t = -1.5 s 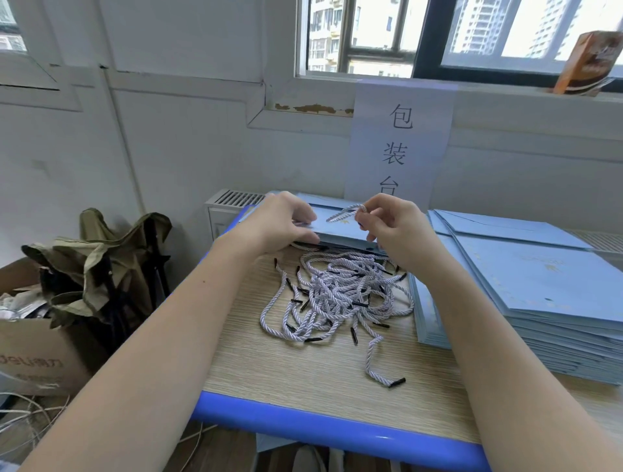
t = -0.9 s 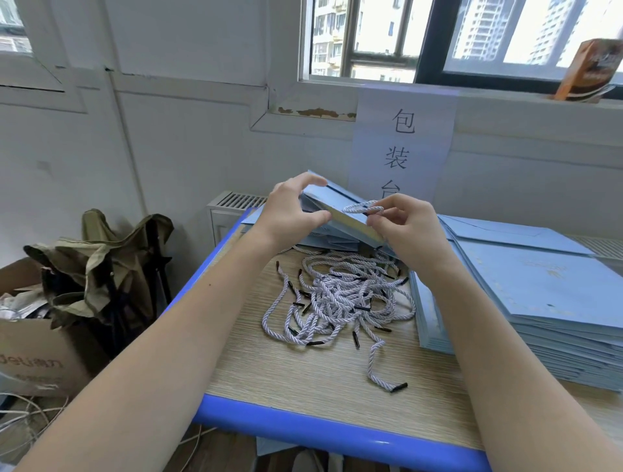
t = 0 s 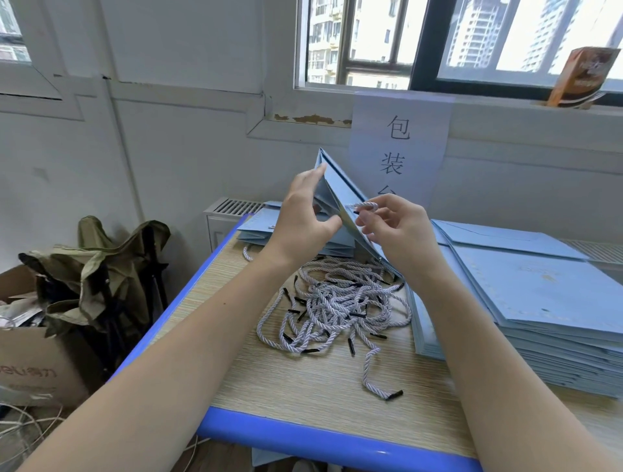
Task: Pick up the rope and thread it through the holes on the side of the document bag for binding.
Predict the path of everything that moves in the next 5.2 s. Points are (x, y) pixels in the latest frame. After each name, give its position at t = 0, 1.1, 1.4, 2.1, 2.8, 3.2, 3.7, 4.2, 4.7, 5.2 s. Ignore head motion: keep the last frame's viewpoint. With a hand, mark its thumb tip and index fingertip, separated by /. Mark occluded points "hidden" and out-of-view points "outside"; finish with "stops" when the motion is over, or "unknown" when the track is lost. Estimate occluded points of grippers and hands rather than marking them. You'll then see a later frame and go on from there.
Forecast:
light blue paper bag: (343, 200) (356, 203) (362, 196) (364, 190) (362, 182) (357, 191) (360, 190) (365, 187) (365, 177) (360, 183)
white twisted rope with black tips: (363, 206) (383, 179) (388, 181) (389, 178) (388, 175) (378, 173) (370, 238) (369, 236) (368, 238) (373, 246)
left hand: (341, 214)/(323, 165) (332, 187)/(356, 158) (352, 197)/(367, 164) (368, 194)/(370, 149) (363, 189)/(361, 144) (358, 183)/(348, 171) (361, 180)/(358, 180) (355, 181)/(360, 168) (356, 184)/(352, 187) (341, 187)/(334, 191)
right hand: (363, 214)/(358, 212) (377, 191)/(375, 184) (381, 188)/(380, 183) (382, 186)/(377, 185) (379, 184)/(383, 182) (378, 188)/(368, 182) (382, 176)/(373, 175) (381, 176)/(371, 173) (375, 178)/(379, 175) (384, 173)/(384, 172)

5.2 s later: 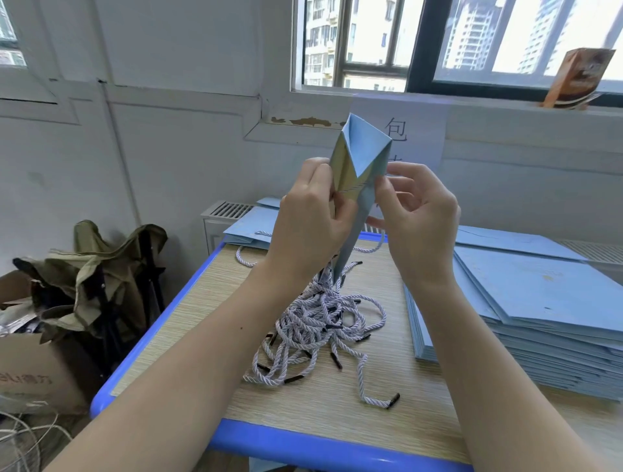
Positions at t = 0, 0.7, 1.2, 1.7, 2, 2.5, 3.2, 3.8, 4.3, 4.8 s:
light blue paper bag: (357, 185) (364, 184) (365, 190) (365, 186) (360, 186) (357, 187) (350, 188) (348, 190) (345, 198) (345, 191)
white twisted rope with black tips: (371, 248) (361, 240) (365, 245) (355, 220) (355, 206) (353, 184) (348, 191) (348, 194) (339, 197) (346, 186)
left hand: (338, 189)/(331, 193) (336, 234)/(337, 229) (337, 238)/(330, 245) (349, 203)/(347, 208) (352, 199)/(352, 202) (347, 187)/(344, 185) (341, 194)/(339, 194) (340, 197)/(334, 205) (322, 202)/(320, 212) (348, 198)/(332, 214)
right hand: (381, 174)/(381, 173) (384, 178)/(384, 179) (384, 177)/(386, 175) (362, 202)/(373, 201) (360, 207)/(368, 204) (358, 212)/(364, 217) (357, 214)/(362, 218) (361, 213)/(363, 214) (372, 214)/(372, 215) (364, 211)/(367, 214)

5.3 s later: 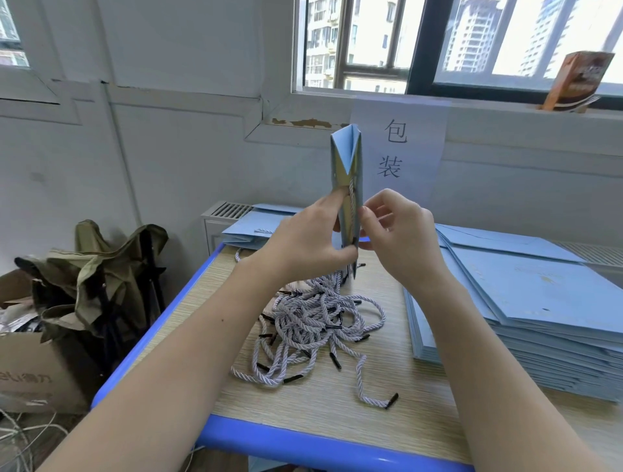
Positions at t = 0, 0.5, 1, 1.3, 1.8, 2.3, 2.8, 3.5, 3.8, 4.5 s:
light blue paper bag: (348, 195) (350, 195) (350, 195) (345, 195) (351, 195) (346, 188) (364, 175) (383, 167) (398, 171) (334, 236)
white twisted rope with black tips: (351, 200) (352, 200) (351, 202) (346, 200) (349, 193) (350, 191) (349, 221) hidden hidden hidden
white twisted rope with black tips: hidden hidden hidden hidden (365, 304) (372, 266) (383, 248) (390, 247) (405, 195) (390, 284)
left hand: (356, 240)/(359, 207) (357, 260)/(351, 216) (338, 230)/(347, 228) (336, 217)/(330, 197) (338, 213)/(340, 207) (349, 211)/(348, 205) (345, 197)/(334, 159) (351, 194)/(357, 184) (376, 212)/(382, 190) (310, 220)/(329, 219)
right hand: (364, 206)/(364, 217) (369, 210)/(367, 219) (366, 213)/(366, 222) (361, 217)/(361, 225) (340, 300)/(348, 295) (359, 217)/(360, 230) (386, 212)/(366, 205) (360, 182)/(370, 196) (387, 183)/(396, 210) (350, 219)/(373, 249)

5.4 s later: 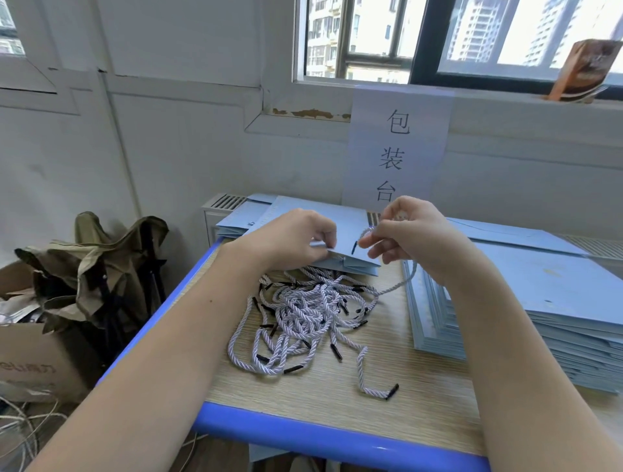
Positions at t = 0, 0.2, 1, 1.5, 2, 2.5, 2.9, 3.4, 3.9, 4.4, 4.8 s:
light blue paper bag: (333, 226) (335, 225) (340, 229) (346, 232) (336, 222) (335, 177) (331, 172) (324, 178) (316, 185) (330, 211) (336, 208)
white twisted rope with black tips: (409, 274) (414, 279) (395, 291) (406, 285) (410, 284) (376, 247) (368, 253) (349, 210) (388, 292) (391, 283) (389, 280)
left hand: (328, 250)/(333, 248) (332, 253)/(341, 249) (334, 270)/(337, 257) (343, 247)/(338, 242) (343, 213)/(313, 196) (348, 220)/(351, 197) (337, 213)/(348, 196) (322, 208)/(335, 198) (346, 218)/(346, 219) (310, 203)/(307, 203) (326, 191)/(320, 199)
right hand: (380, 234)/(383, 227) (364, 253)/(362, 247) (349, 256)/(348, 258) (362, 237)/(349, 245) (350, 231)/(354, 221) (359, 225)/(362, 210) (353, 228)/(354, 213) (361, 224)/(361, 214) (360, 228)/(359, 218) (364, 226)/(363, 216) (359, 230)/(358, 222)

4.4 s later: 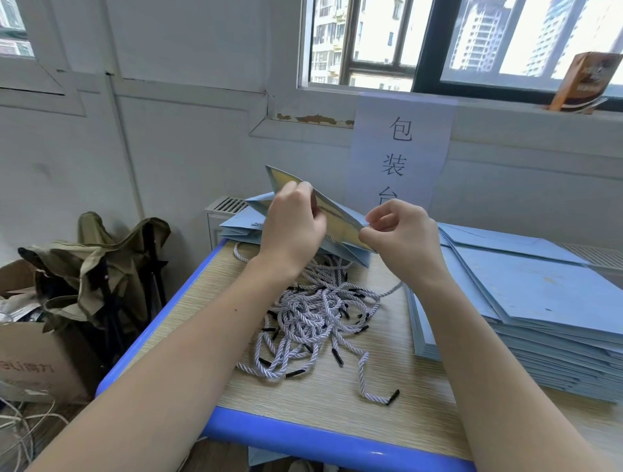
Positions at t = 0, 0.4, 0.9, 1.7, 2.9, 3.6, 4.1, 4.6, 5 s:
light blue paper bag: (333, 216) (339, 214) (351, 184) (373, 178) (377, 174) (384, 177) (373, 197) (376, 196) (380, 197)
white twisted rope with black tips: (392, 289) (390, 286) (384, 248) (396, 215) (392, 262) (393, 265) (388, 271) stops
left hand: (313, 208)/(311, 208) (329, 196)/(323, 205) (350, 211)/(347, 187) (352, 216)/(356, 197) (369, 210)/(374, 164) (371, 208)/(375, 162) (364, 191)/(367, 163) (357, 191)/(360, 164) (354, 192)/(359, 165)
right hand: (366, 231)/(366, 222) (362, 235)/(360, 227) (376, 222)/(361, 216) (385, 180)/(391, 209) (404, 174)/(399, 180) (404, 171)/(399, 172) (386, 184)/(384, 187) stops

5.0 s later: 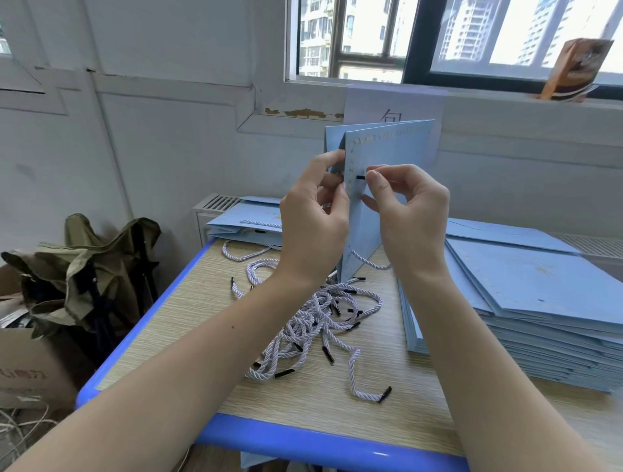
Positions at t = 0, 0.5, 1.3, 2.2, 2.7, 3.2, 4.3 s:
light blue paper bag: (368, 190) (351, 146) (369, 151) (390, 184) (399, 187) (394, 187) (371, 181)
white twisted rope with black tips: hidden hidden hidden hidden (384, 194) (381, 189) (358, 185)
white twisted rope with black tips: (376, 267) (375, 260) (393, 226) (386, 200) (407, 190) (406, 189) (370, 186)
left hand: (342, 185)/(345, 157) (351, 182)/(359, 141) (363, 170)/(371, 160) (370, 196)/(378, 200) (359, 226)/(365, 223) (344, 230)/(351, 222) (369, 198)/(357, 201)
right hand: (372, 175)/(370, 177) (374, 173)/(371, 176) (390, 187)/(380, 177) (409, 188)/(412, 178) (410, 195)/(421, 192) (406, 196)/(415, 194) (378, 193)/(391, 186)

